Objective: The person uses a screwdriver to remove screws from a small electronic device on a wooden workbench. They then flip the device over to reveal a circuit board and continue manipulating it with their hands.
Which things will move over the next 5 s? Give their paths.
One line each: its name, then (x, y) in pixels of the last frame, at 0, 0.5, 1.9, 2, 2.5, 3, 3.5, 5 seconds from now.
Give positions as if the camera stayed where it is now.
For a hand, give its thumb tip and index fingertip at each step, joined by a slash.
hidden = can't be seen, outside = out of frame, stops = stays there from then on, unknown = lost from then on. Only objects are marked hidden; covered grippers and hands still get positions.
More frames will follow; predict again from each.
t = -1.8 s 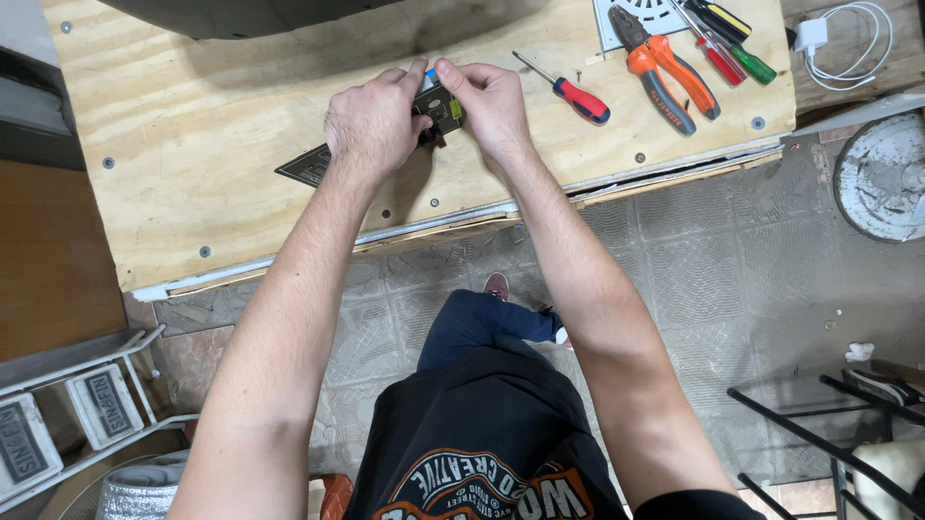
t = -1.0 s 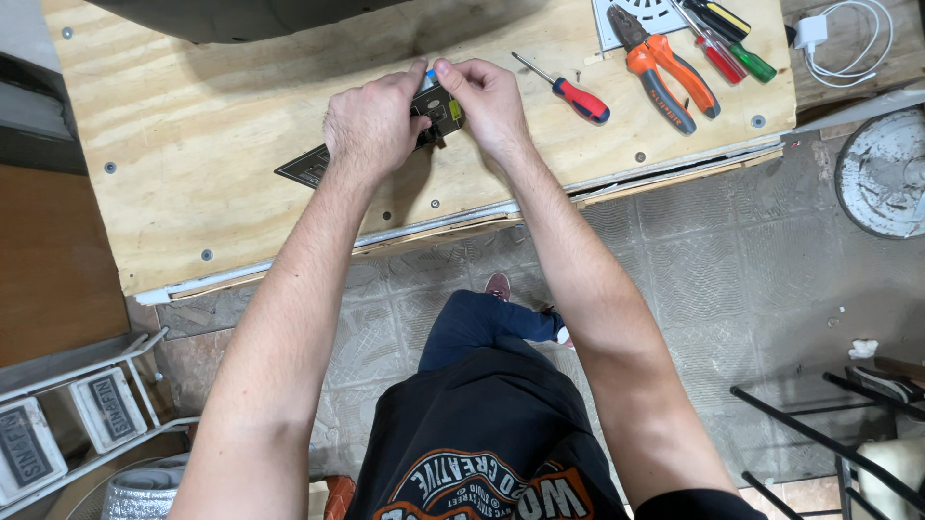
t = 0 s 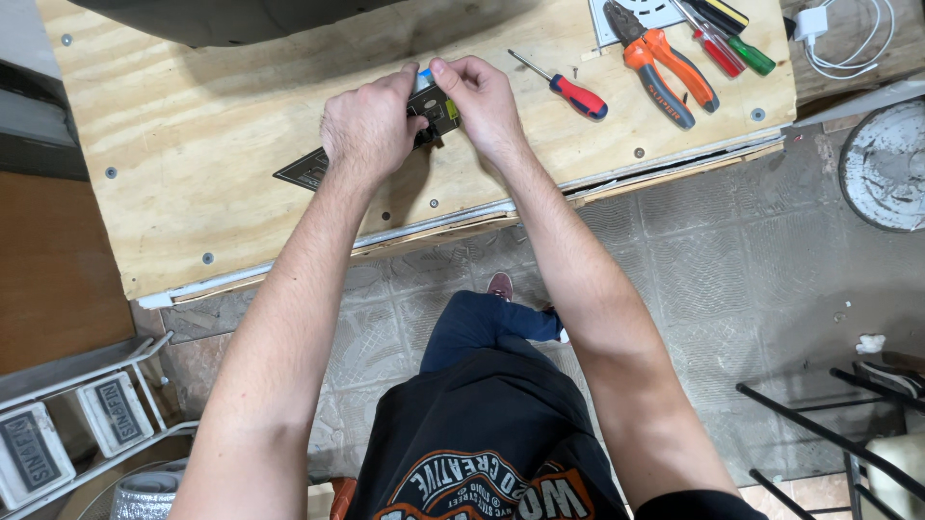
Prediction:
red and blue screwdriver: (567, 90) (567, 90) (567, 90) (567, 90) (567, 90) (581, 82) (594, 65) (594, 65)
right hand: (432, 63)/(434, 76) (432, 65)/(431, 78) (432, 66)/(433, 75) (432, 67)/(434, 76) (523, 57)/(516, 58) (570, 117)/(584, 96) (570, 113)/(572, 109) (440, 118)/(441, 106)

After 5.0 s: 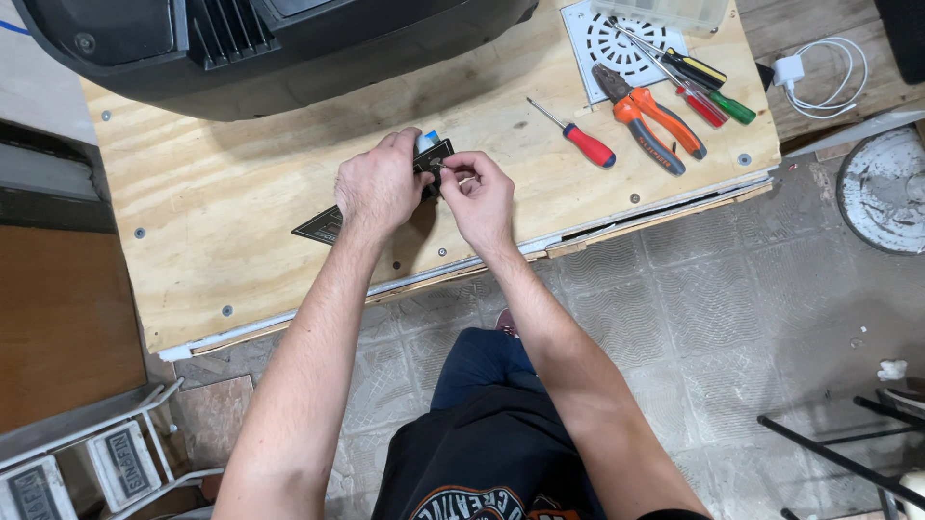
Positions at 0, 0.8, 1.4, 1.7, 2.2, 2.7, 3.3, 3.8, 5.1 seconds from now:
right hand: (445, 173)/(446, 162) (462, 138)/(458, 134) (461, 146)/(460, 138) (462, 145)/(462, 139) (444, 174)/(446, 166) (435, 170)/(437, 167) stops

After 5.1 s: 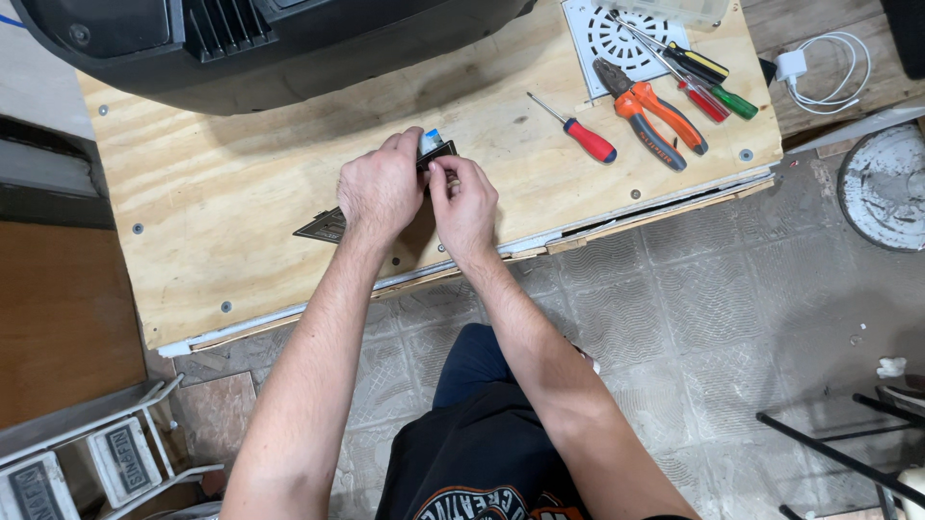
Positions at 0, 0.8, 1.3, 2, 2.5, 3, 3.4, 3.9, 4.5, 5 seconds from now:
right hand: (435, 163)/(437, 162) (436, 163)/(440, 160) (433, 166)/(439, 167) (432, 165)/(438, 175) (590, 151)/(615, 123) (588, 126)/(588, 119) (578, 122)/(573, 119) (587, 120)/(584, 110) (589, 131)/(584, 123) (456, 175)/(456, 160)

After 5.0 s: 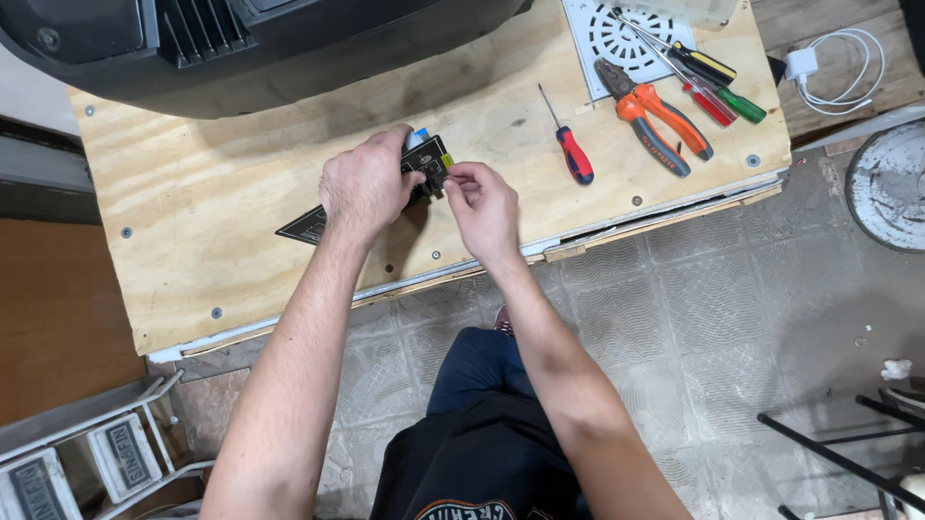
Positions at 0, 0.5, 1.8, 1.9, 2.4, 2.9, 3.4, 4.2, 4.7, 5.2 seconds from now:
right hand: (451, 184)/(451, 169) (435, 177)/(438, 169) (433, 179)/(437, 174) (430, 178)/(435, 177) stops

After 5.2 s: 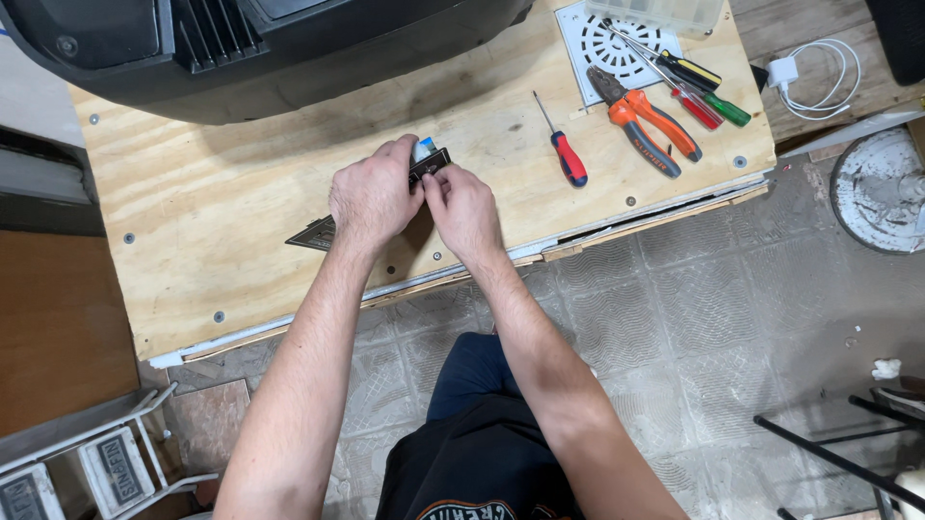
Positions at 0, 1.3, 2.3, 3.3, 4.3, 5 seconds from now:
red and blue screwdriver: (564, 147) (564, 147) (487, 185) (470, 222) (479, 225) (472, 232)
right hand: (428, 177)/(433, 185) (426, 172)/(431, 181) (489, 209)/(497, 192) (480, 242)/(480, 217) (490, 230)/(490, 222) (474, 242)/(477, 223)

